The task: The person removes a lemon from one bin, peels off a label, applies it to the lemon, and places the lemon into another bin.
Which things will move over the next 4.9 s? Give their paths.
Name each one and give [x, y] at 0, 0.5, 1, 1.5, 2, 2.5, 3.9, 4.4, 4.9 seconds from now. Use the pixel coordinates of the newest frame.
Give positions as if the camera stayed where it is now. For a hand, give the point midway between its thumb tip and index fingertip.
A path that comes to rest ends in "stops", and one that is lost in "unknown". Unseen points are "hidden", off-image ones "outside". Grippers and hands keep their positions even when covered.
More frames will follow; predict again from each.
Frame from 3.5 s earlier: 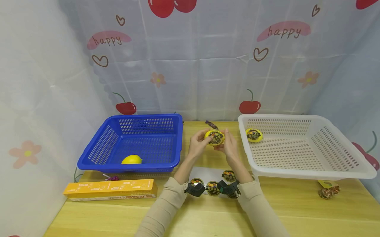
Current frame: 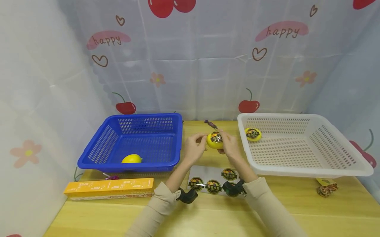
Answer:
yellow lemon: [215, 140] [226, 138] [253, 134] [275, 123] [279, 123] [273, 132] [270, 134] stops
round black and gold sticker: [217, 138] [227, 135] [254, 130] [277, 119] [279, 120] [273, 130] [271, 133] stops
left hand: [208, 136] [185, 140] [172, 145] [206, 141] [238, 139] [249, 141] [246, 143] [227, 140] [177, 129]
right hand: [220, 135] [231, 132] [259, 127] [280, 116] [282, 118] [274, 127] [279, 118] [255, 115] [223, 121]

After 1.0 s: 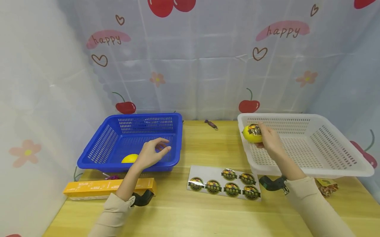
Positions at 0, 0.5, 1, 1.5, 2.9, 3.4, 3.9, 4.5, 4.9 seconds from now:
yellow lemon: [253, 134] [276, 123] [279, 123] [273, 132] [270, 135] stops
round black and gold sticker: [255, 130] [277, 119] [280, 120] [273, 130] [272, 133] stops
left hand: [172, 145] [206, 141] [238, 139] [249, 142] [246, 143] [227, 140] [177, 129] [139, 130] [128, 125]
right hand: [259, 127] [280, 116] [283, 118] [275, 127] [280, 118] [255, 115] [223, 121] [191, 128] [181, 134]

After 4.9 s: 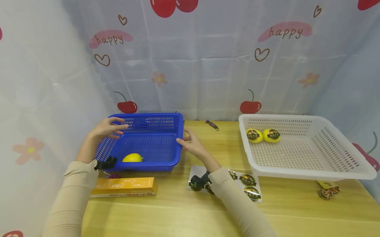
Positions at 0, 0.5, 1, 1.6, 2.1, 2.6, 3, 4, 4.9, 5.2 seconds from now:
yellow lemon: [132, 158] [132, 158] [132, 158] [135, 159] [138, 159] [144, 151] [152, 143] [168, 136] [211, 143] [217, 145]
left hand: [129, 124] [136, 135] [138, 152] [139, 158] [143, 158] [149, 151] [158, 141] [174, 136] [216, 142] [221, 146]
right hand: [182, 134] [181, 134] [182, 135] [181, 134] [182, 135] [182, 135] [184, 136] [194, 137] [228, 156] [231, 160]

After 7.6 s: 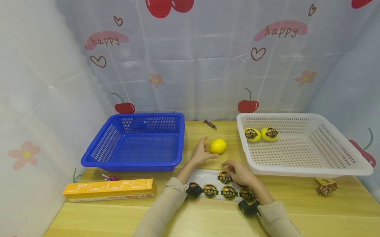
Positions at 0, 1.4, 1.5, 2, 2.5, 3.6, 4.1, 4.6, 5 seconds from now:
round black and gold sticker: [224, 177] [218, 171] [217, 169] [216, 170] [217, 172] [215, 166] [214, 166] [214, 156] [212, 139]
white sticker sheet: [218, 185] [212, 180] stops
left hand: [214, 146] [216, 170] [217, 170] [216, 169] [214, 169] [212, 165] [211, 165] [211, 155] [210, 138]
right hand: [227, 170] [227, 165] [227, 165] [226, 165] [226, 166] [227, 161] [230, 149] [232, 140] [229, 135]

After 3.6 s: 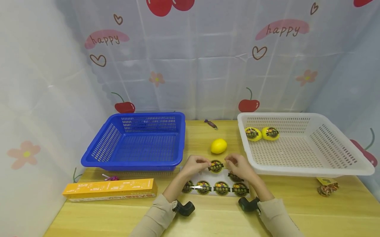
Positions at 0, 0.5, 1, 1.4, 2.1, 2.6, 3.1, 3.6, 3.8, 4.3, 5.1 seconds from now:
yellow lemon: [218, 146] [218, 146] [218, 146] [218, 146] [216, 145] [216, 141] [217, 137] stops
round black and gold sticker: [216, 166] [215, 166] [214, 156] [213, 139] [213, 134] [215, 137] [218, 135] stops
left hand: [212, 165] [212, 165] [212, 155] [210, 138] [208, 133] [211, 136] [213, 132] [214, 133] [214, 134] [212, 130] [212, 130]
right hand: [228, 161] [231, 148] [233, 140] [230, 134] [222, 137] [221, 134] [221, 130] [222, 129] [223, 130] [223, 130] [218, 127]

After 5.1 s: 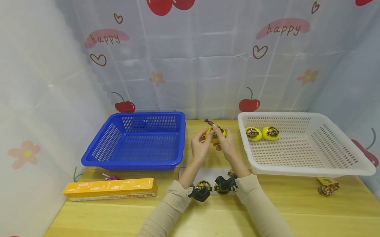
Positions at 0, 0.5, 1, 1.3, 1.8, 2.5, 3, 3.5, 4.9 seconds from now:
yellow lemon: [216, 135] [214, 134] [214, 134] [215, 134] [215, 134] [216, 136] [216, 136] [215, 136] [242, 130]
round black and gold sticker: [217, 132] [215, 131] [215, 131] [216, 132] [217, 132] [216, 134] [216, 135] [214, 134] [244, 128]
left hand: [212, 130] [209, 127] [211, 127] [213, 128] [211, 128] [213, 127] [212, 128] [210, 129] [231, 137]
right hand: [218, 127] [216, 128] [216, 129] [217, 128] [217, 129] [223, 131] [225, 131] [218, 130] [248, 124]

